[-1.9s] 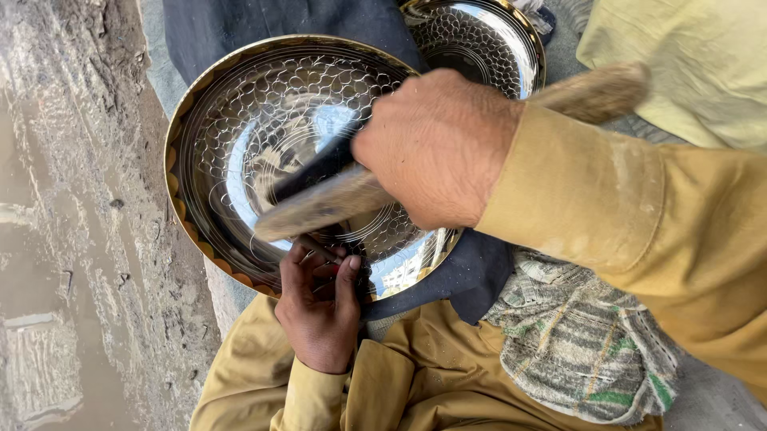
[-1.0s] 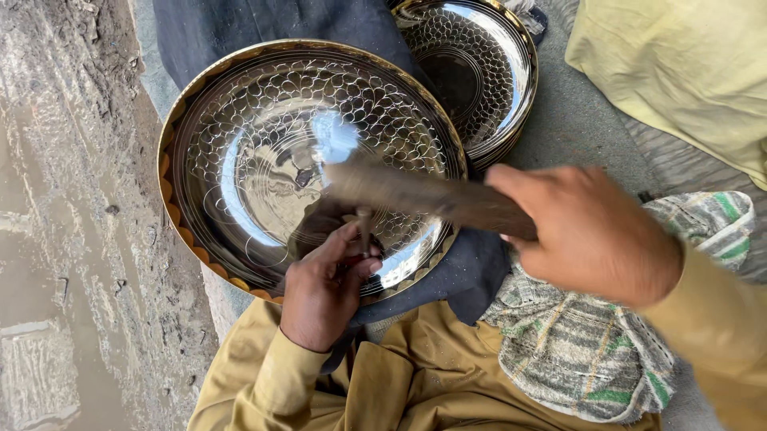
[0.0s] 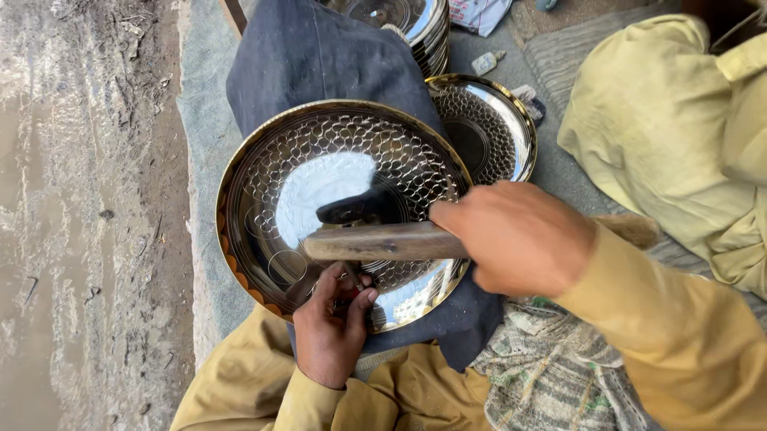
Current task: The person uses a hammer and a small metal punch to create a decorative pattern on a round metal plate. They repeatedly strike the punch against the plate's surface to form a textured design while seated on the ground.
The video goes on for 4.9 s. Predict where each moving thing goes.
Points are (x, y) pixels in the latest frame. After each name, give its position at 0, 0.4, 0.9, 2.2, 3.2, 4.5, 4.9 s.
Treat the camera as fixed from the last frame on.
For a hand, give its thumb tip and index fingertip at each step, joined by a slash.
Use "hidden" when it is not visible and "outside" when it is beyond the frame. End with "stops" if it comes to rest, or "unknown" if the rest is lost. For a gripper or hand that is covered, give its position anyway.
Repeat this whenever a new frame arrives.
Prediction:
large gold-rimmed steel plate: (344, 217) (344, 217) (344, 217) (344, 217) (322, 225) (353, 206) (353, 206)
wooden mallet stick: (461, 239) (437, 203) (446, 166) (510, 291) (428, 209) (400, 192) (404, 189)
small metal punch: (352, 275) (337, 279) (339, 273) hidden (229, 268) (325, 281) (332, 276)
left hand: (371, 295)/(352, 265) (366, 289)/(339, 274) (373, 283)/(342, 280) (388, 281)/(397, 259) (255, 286)/(231, 257) (360, 285)/(331, 284) (365, 285)/(336, 281)
right hand: (486, 254)/(454, 231) (435, 230)/(421, 210) (417, 200)/(415, 186) (512, 336)/(534, 320) (437, 247)/(446, 220) (397, 200)/(381, 177) (387, 202)/(387, 195)

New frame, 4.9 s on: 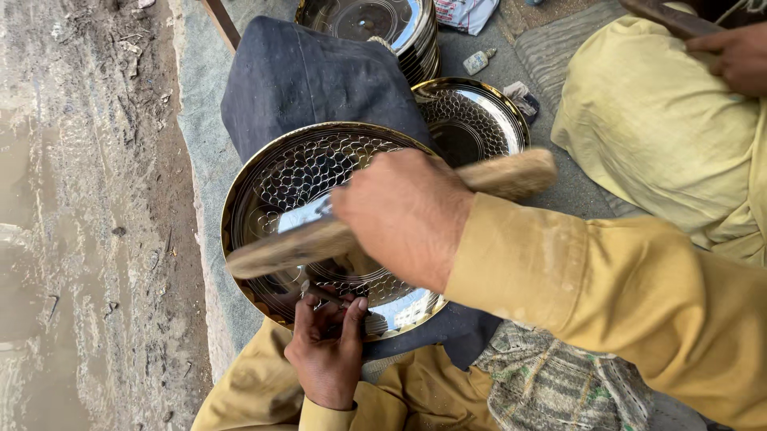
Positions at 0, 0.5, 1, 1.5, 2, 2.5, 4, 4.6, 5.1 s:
wooden mallet stick: (393, 215) (474, 260) (483, 317) (486, 255) (452, 218) (484, 250) (491, 335) (454, 216) (503, 292)
small metal punch: (327, 296) (367, 278) (410, 288) (342, 261) (368, 275) (392, 271) (424, 306) (366, 273) (400, 283)
left hand: (360, 303)/(331, 300) (379, 297)/(366, 261) (397, 318)/(416, 284) (360, 288)/(352, 254) (388, 302)/(372, 265) (396, 301)/(387, 262) (393, 322)/(425, 300) (381, 295)/(369, 268) (399, 302)/(403, 271)
right hand: (376, 230)/(377, 222) (509, 272)/(480, 237) (503, 354)/(517, 336) (471, 303)/(491, 278) (484, 261)/(480, 214) (528, 282)/(508, 255) (502, 371)/(520, 352) (512, 258)/(496, 220) (542, 321)/(534, 286)

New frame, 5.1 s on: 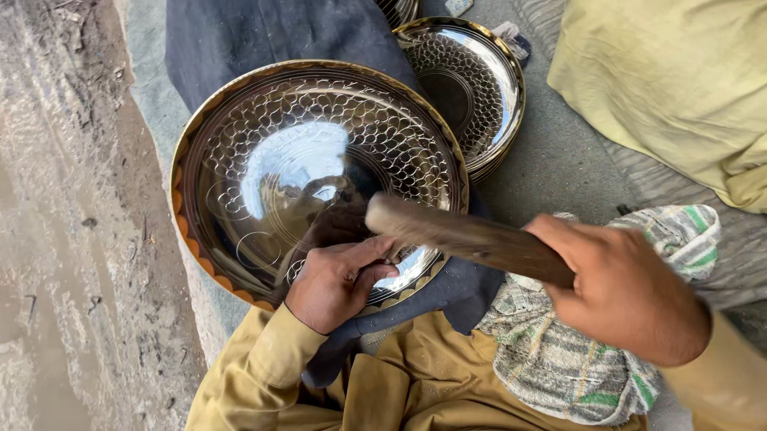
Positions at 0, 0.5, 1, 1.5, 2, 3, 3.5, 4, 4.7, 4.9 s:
wooden mallet stick: (503, 249) (514, 275) (524, 268) (501, 222) (408, 178) (493, 216) (488, 230) (510, 253) (476, 194) (502, 223)
small metal punch: (391, 249) (434, 268) (424, 253) (338, 241) (322, 244) (338, 252) (372, 240) (407, 236) (366, 238) (368, 240)
left hand: (392, 270)/(394, 236) (402, 284)/(437, 262) (380, 269)/(420, 241) (359, 251)/(338, 228) (350, 248)/(317, 231) (360, 250)/(349, 233) (381, 256)/(372, 224) (382, 259)/(407, 223) (377, 259)/(365, 223) (377, 258)/(361, 218)
right hand: (548, 275)/(537, 238) (520, 322)/(536, 303) (518, 313)/(531, 293) (519, 263)/(531, 223) (473, 189)/(451, 150) (526, 216)/(500, 189) (534, 260)/(523, 218) (522, 279)/(539, 249) (522, 233)/(519, 195) (563, 251)/(534, 201)

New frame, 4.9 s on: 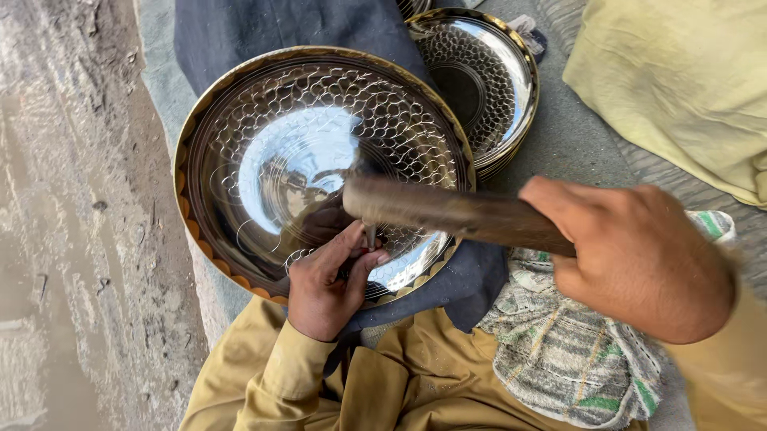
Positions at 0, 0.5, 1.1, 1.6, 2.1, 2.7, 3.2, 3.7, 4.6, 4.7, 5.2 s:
large gold-rimmed steel plate: (324, 177) (324, 177) (324, 177) (324, 177) (317, 197) (305, 234) (299, 215) stops
wooden mallet stick: (503, 223) (523, 248) (478, 201) (414, 164) (453, 190) (464, 146) (546, 190) (528, 247) (483, 221) (473, 187) (504, 191)
small metal punch: (370, 236) (399, 233) (365, 241) (328, 253) (201, 329) (291, 344) (395, 224) (431, 230) (387, 222) (371, 219) (408, 229)
left hand: (378, 254)/(364, 214) (393, 259)/(408, 218) (372, 275)/(361, 230) (362, 267)/(325, 254) (245, 323)/(192, 315) (324, 353)/(288, 322) (395, 255)/(402, 201) (408, 253)/(436, 219) (379, 244)/(384, 208) (372, 246)/(370, 209) (398, 252)/(412, 209)
right hand: (563, 253)/(536, 202) (542, 285)/(552, 259) (514, 238)/(513, 202) (440, 183)/(404, 143) (455, 237)/(471, 200) (451, 212)/(461, 183) (503, 247)/(540, 220) (533, 287)/(555, 255) (528, 250)/(519, 204) (530, 237)/(509, 191) (534, 251)/(540, 199)

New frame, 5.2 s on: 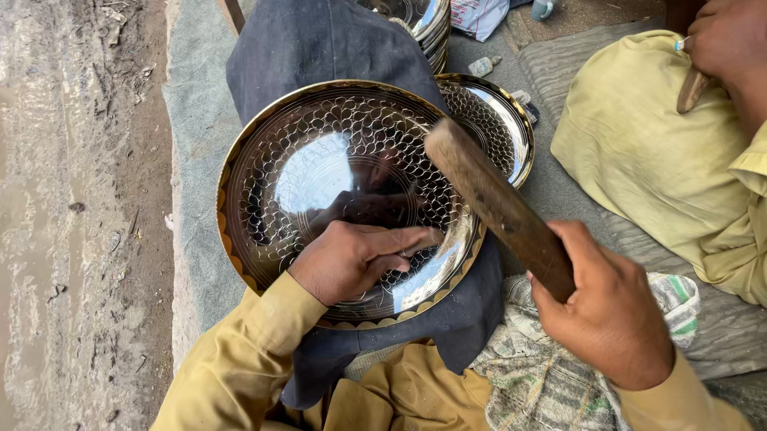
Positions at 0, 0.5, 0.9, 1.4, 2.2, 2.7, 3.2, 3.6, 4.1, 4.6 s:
wooden mallet stick: (513, 221) (498, 303) (505, 327) (528, 301) (489, 228) (522, 272) (503, 327) (517, 298) (488, 288) (428, 208)
small metal punch: (421, 244) (439, 268) (441, 294) (438, 267) (360, 233) (418, 250) (442, 294) (421, 257) (404, 255) (346, 240)
left hand: (407, 266)/(428, 227) (411, 278)/(449, 258) (406, 290)/(449, 290) (405, 269)/(442, 254) (380, 255)/(369, 226) (400, 269)/(426, 239) (409, 288)/(448, 285) (405, 279)/(430, 242) (388, 268)/(410, 240) (364, 264)/(357, 242)
right hand: (535, 278)/(544, 232) (496, 344)/(514, 314) (466, 338)/(498, 327) (489, 331)/(514, 316) (538, 264)/(523, 216) (530, 312)/(546, 271) (475, 346)/(511, 331) (487, 345)/(517, 324) (512, 323)/(518, 291) (493, 242)/(467, 213)

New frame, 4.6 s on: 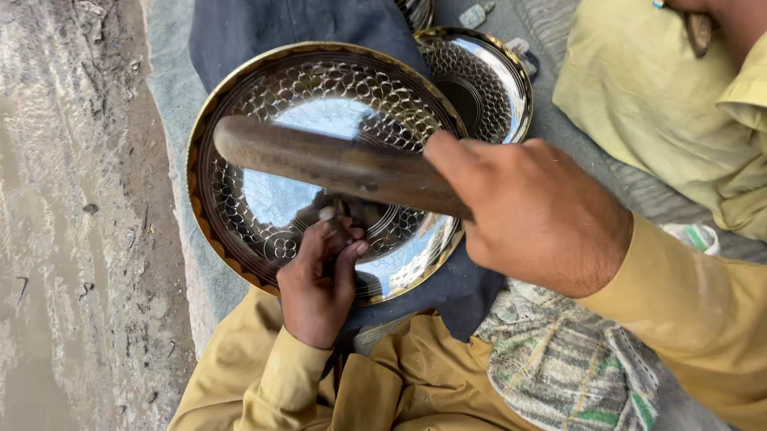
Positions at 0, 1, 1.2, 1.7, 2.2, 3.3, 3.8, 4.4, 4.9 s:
wooden mallet stick: (407, 180) (490, 253) (488, 279) (514, 254) (469, 238) (479, 198) (507, 292) (479, 257) (419, 183)
small metal punch: (334, 224) (394, 235) (411, 243) (394, 232) (376, 231) (365, 224) (423, 266) (401, 249) (328, 238)
left hand: (357, 246)/(346, 225) (390, 255)/(401, 222) (380, 260)/(415, 231) (383, 259)/(398, 219) (377, 249)/(373, 216) (380, 252)/(374, 214) (389, 273)/(425, 258) (391, 267)/(401, 232) (362, 258)/(347, 239)
right hand: (482, 208)/(449, 179) (539, 291)/(529, 230) (505, 322)/(513, 275) (510, 303)/(534, 268) (515, 265)/(502, 225) (553, 242)/(521, 198) (483, 326)/(499, 298) (514, 286)/(514, 249) (464, 199)/(432, 163)

